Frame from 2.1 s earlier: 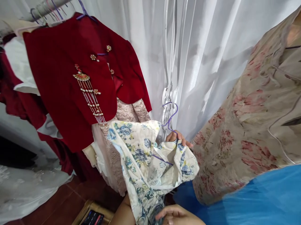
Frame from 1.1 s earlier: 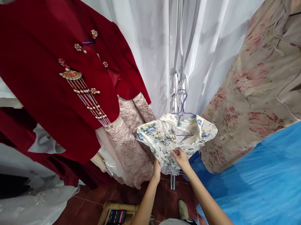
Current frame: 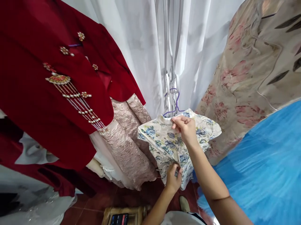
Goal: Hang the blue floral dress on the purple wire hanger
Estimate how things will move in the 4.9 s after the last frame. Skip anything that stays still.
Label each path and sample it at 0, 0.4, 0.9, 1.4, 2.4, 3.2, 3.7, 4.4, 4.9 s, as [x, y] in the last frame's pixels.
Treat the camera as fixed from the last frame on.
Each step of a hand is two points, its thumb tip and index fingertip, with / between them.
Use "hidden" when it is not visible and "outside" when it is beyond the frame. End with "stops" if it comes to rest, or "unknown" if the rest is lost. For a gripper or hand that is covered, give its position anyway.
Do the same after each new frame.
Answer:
blue floral dress: [176, 144] [179, 144] [168, 136] [170, 144] [173, 154] [200, 172] [170, 159] [163, 154] [161, 158]
purple wire hanger: [177, 114] [177, 114] [175, 114] [173, 115] [173, 115] [173, 115] [175, 121] [175, 120] [182, 118]
left hand: [180, 169]/[181, 171] [173, 123]/[174, 124] [153, 109]/[154, 111] [161, 120]/[162, 124] [151, 138]/[153, 142] [166, 162]/[172, 161] [144, 148]/[147, 146] [136, 138]/[140, 136] [160, 120]/[154, 126]
right hand: [172, 119]/[172, 125] [176, 125]/[177, 131] [166, 141]/[169, 148] [164, 126]/[166, 129] [164, 162]/[165, 155] [218, 146]/[219, 148] [184, 130]/[185, 134] [187, 137]/[184, 137] [191, 139]/[188, 141]

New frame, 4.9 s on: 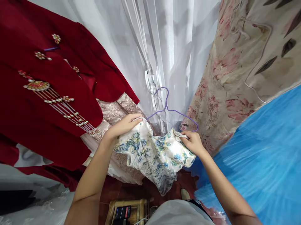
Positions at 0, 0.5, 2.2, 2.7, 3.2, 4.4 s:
blue floral dress: [155, 155] [165, 150] [161, 172] stops
left hand: [143, 120]/[139, 126] [152, 120]/[151, 122] outside outside outside outside
right hand: [180, 136]/[179, 139] [196, 131]/[190, 129] [178, 184]/[180, 186] [125, 216]/[127, 217] outside outside

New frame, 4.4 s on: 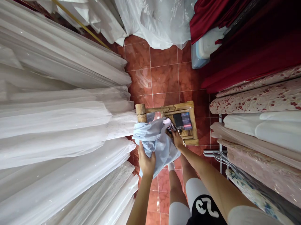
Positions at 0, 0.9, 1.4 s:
right hand: [175, 137]/[172, 130] [182, 144]/[177, 134] [174, 137]/[171, 129]

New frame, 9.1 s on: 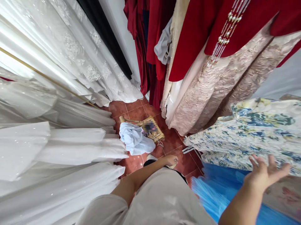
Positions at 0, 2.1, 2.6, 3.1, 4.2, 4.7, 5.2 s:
blue floral dress: [252, 134] hidden hidden [249, 160] [283, 137] [262, 137] [265, 135]
purple wire hanger: hidden hidden hidden [274, 126] outside stops
left hand: [177, 164]/[178, 163] [256, 163]/[264, 173] [243, 133]/[251, 136] [237, 106]/[234, 109] [258, 101]/[262, 100] [226, 137]/[226, 137] [238, 143]/[230, 145]

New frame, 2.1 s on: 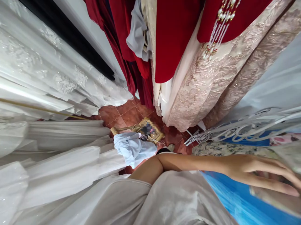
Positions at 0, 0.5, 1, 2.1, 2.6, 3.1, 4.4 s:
blue floral dress: hidden hidden [271, 177] outside [274, 134] [281, 136] outside
left hand: [287, 190]/[297, 199] [262, 147]/[271, 148] [251, 113]/[245, 114] [282, 104]/[288, 103] [233, 138]/[233, 138] [248, 144]/[239, 147] unknown

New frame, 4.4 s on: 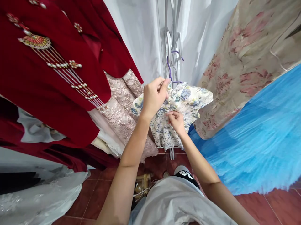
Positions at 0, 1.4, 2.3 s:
blue floral dress: [172, 112] [168, 132] [187, 133]
left hand: [169, 80]/[169, 90] [141, 114]/[142, 122] unknown
right hand: [167, 110]/[168, 116] [160, 130]/[161, 125] [193, 100]/[190, 100]

